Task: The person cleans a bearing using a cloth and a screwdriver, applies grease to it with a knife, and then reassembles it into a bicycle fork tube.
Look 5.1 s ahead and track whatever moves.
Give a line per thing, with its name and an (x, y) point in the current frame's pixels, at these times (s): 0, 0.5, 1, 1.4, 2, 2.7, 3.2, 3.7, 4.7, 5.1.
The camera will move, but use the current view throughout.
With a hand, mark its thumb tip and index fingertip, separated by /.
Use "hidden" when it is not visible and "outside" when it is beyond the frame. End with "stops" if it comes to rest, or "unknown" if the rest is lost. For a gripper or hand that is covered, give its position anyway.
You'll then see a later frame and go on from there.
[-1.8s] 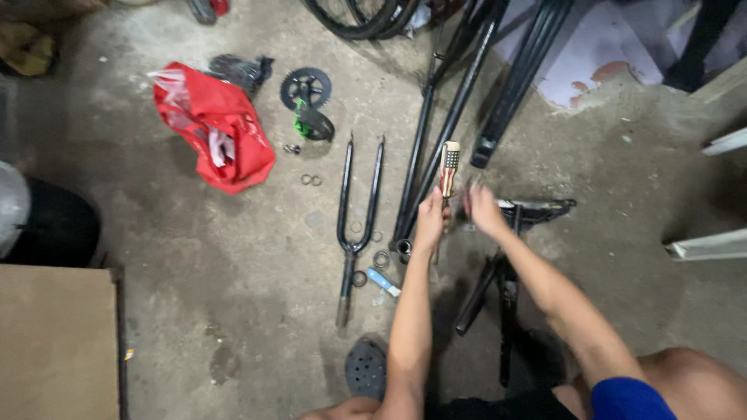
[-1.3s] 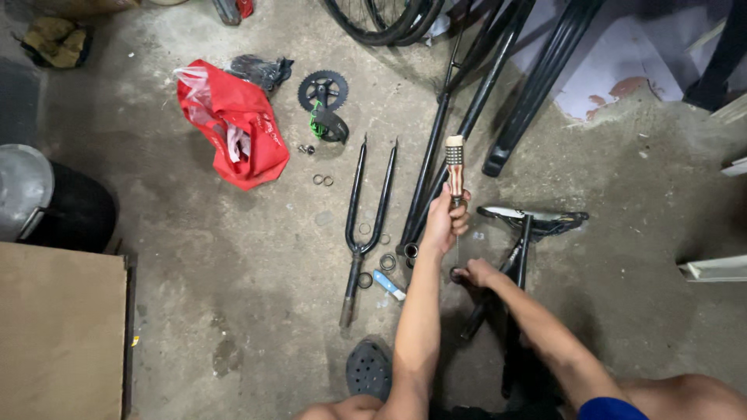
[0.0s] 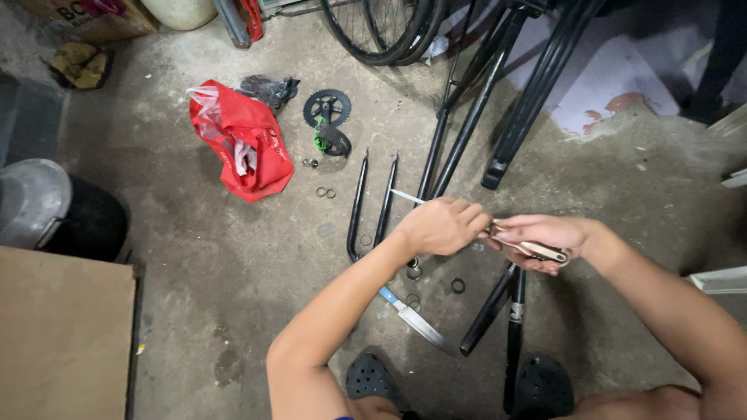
screwdriver with flag-patterned handle: (488, 231) (480, 217) (474, 211) (478, 219) (479, 218) (483, 226) (483, 211) (481, 209) (472, 189) (462, 203)
left hand: (478, 233)/(476, 220) (463, 216)/(485, 197) (407, 139)/(440, 134) (441, 145)/(457, 177) (408, 133)/(430, 163) (422, 138)/(443, 170) (438, 137)/(456, 165) (426, 124)/(444, 155) (416, 124)/(433, 119) (409, 119)/(416, 146)
right hand: (498, 234)/(495, 250) (503, 223)/(482, 232) (487, 225)/(465, 214) (480, 236)/(470, 219) (473, 230)/(477, 225) (475, 237)/(483, 248) (482, 222)/(474, 210) (488, 222)/(478, 210) (471, 204)/(481, 186) (461, 217)/(460, 201)

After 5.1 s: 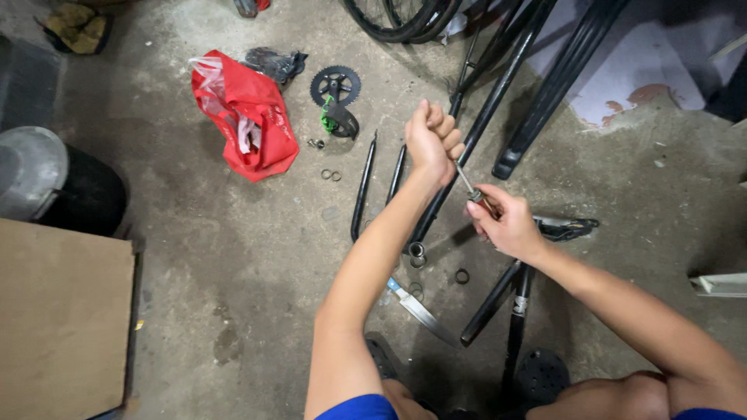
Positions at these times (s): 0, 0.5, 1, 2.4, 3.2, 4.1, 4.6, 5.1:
screwdriver with flag-patterned handle: (473, 192) (473, 190) (479, 193) (483, 189) (496, 200) (492, 226) (491, 215) (489, 204)
left hand: (422, 100)/(429, 129) (428, 99)/(433, 125) (434, 106)/(443, 133) (450, 113)/(464, 134) (493, 212)/(500, 192) (500, 238)/(491, 213) (503, 222)/(488, 211) (502, 213)/(492, 218)
right hand: (470, 206)/(470, 190) (470, 205)/(466, 193) (472, 201)/(476, 199) (472, 204)/(476, 202) (483, 208)/(493, 194) (484, 237)/(499, 214) (496, 215)/(500, 202) (488, 226)/(484, 223)

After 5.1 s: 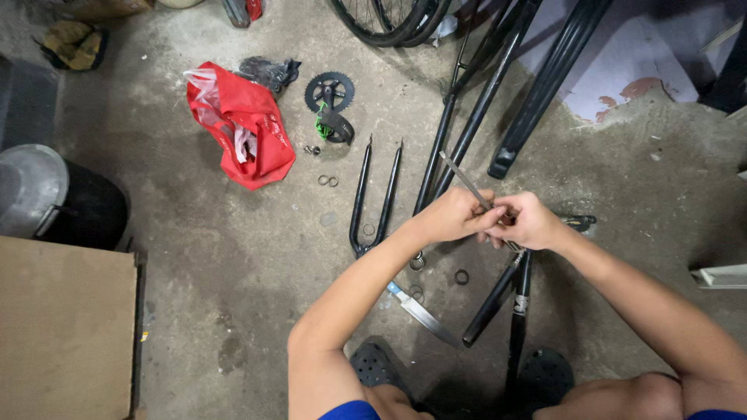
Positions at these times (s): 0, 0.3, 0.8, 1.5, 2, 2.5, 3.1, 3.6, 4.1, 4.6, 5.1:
screwdriver with flag-patterned handle: (487, 207) (488, 207) (491, 198) (523, 231) (520, 219) (538, 194) (576, 209) (573, 225) (587, 221) (587, 213) (602, 213)
metal bearing ring: (461, 276) (461, 276) (461, 276) hidden hidden (472, 167) (483, 172) (485, 180) (486, 183) (528, 187) (558, 196)
left hand: (499, 215)/(489, 220) (486, 209)/(471, 211) (454, 180)/(449, 150) (453, 268)/(459, 249) (462, 280)/(463, 256) (458, 156)/(471, 154) (458, 156)/(483, 154) (459, 161)/(486, 161) (466, 155)/(486, 162) (524, 175)/(520, 164) (542, 180)/(550, 181)
right hand: (486, 229)/(483, 225) (488, 225)/(483, 219) (491, 214)/(498, 206) (518, 237)/(514, 230) (516, 211)/(512, 217) (541, 184)/(529, 192) (574, 212)/(570, 204) (574, 237)/(573, 230) (582, 226)/(579, 233) (578, 209)/(565, 211) (582, 203)/(573, 208)

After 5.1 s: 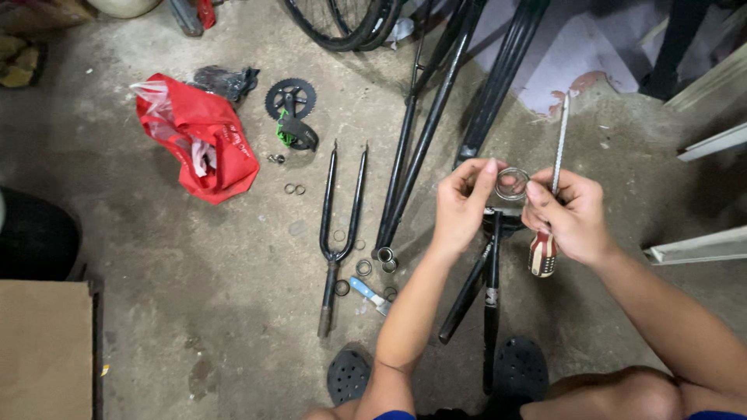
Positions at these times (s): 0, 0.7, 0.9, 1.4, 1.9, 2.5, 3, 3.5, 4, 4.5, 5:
screwdriver with flag-patterned handle: (553, 196) (538, 205) (551, 195) (575, 184) (558, 196) hidden (533, 239) (529, 239) (540, 245) (538, 242) (517, 239)
metal bearing ring: (511, 183) (517, 183) (523, 179) (526, 187) (528, 191) (524, 183) (483, 156) (477, 160) (483, 163) (491, 171) (482, 162)
left hand: (495, 169)/(503, 169) (501, 173)/(514, 180) (508, 175)/(510, 166) (527, 210)/(524, 189) (514, 205)/(521, 190) (523, 198)/(518, 185) (491, 173)/(485, 160) (457, 161)/(468, 156) (464, 169)/(471, 158) (474, 174)/(475, 164) (465, 167)/(469, 163)
right hand: (534, 188)/(527, 193) (541, 189)/(532, 194) (547, 181)/(534, 189) (550, 189)/(538, 196) (552, 190)/(539, 198) (552, 185)/(538, 184) (547, 203)/(533, 168) (535, 227)/(518, 193) stops

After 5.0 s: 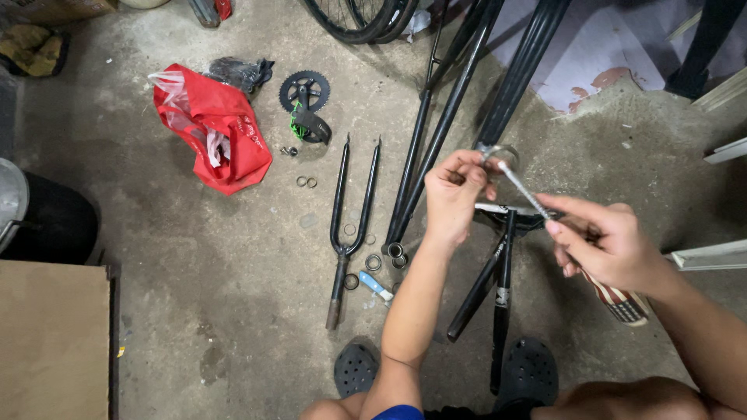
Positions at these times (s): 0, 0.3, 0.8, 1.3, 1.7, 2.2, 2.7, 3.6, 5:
screwdriver with flag-patterned handle: (563, 236) (482, 211) (409, 234) stops
metal bearing ring: (501, 160) (446, 156) (390, 202) (383, 206) (398, 197) (410, 186) (441, 198) stops
blue-handled knife: (388, 296) (388, 296) (388, 296) (401, 305) (413, 311) (449, 261) (482, 264) (482, 274) (457, 275)
left hand: (483, 165)/(488, 160) (447, 158)/(452, 154) (389, 199)/(394, 200) (376, 216)/(383, 212) (379, 212)/(389, 190) (379, 184)/(415, 174) (407, 189)/(443, 183) (422, 191)/(449, 188) (429, 193)/(444, 189)
right hand: (555, 229)/(539, 197) (493, 189)/(497, 179) (456, 230)/(474, 219) (419, 322)/(423, 312) (458, 298)/(439, 284) (503, 231)/(500, 230) (488, 222)/(485, 200) (479, 214)/(466, 203) (467, 221)/(458, 205)

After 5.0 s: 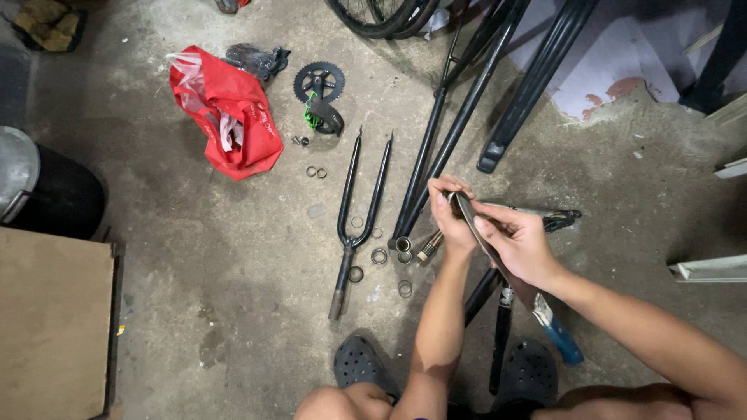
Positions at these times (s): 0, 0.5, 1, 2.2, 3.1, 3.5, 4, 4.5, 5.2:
metal bearing ring: (459, 203) (466, 200) (474, 211) (469, 209) (433, 95) (429, 138) (427, 158) (430, 157) (421, 158)
blue-handled knife: (518, 283) (530, 271) (558, 283) (529, 288) (525, 188) (506, 215) (537, 239) stops
left hand: (442, 194)/(457, 191) (450, 180)/(477, 175) (470, 194)/(500, 201) (452, 190)/(466, 187) (416, 99)/(438, 76) (424, 160)/(425, 119) (430, 186)/(413, 144) (432, 185)/(422, 139) (414, 180)/(414, 139)
right hand: (479, 224)/(470, 207) (487, 215)/(478, 206) (500, 225)/(483, 218) (493, 227)/(489, 206) (501, 148)/(502, 102) (481, 164)/(470, 126) (478, 170)/(447, 148) (469, 167)/(446, 153) (467, 169)/(440, 155)

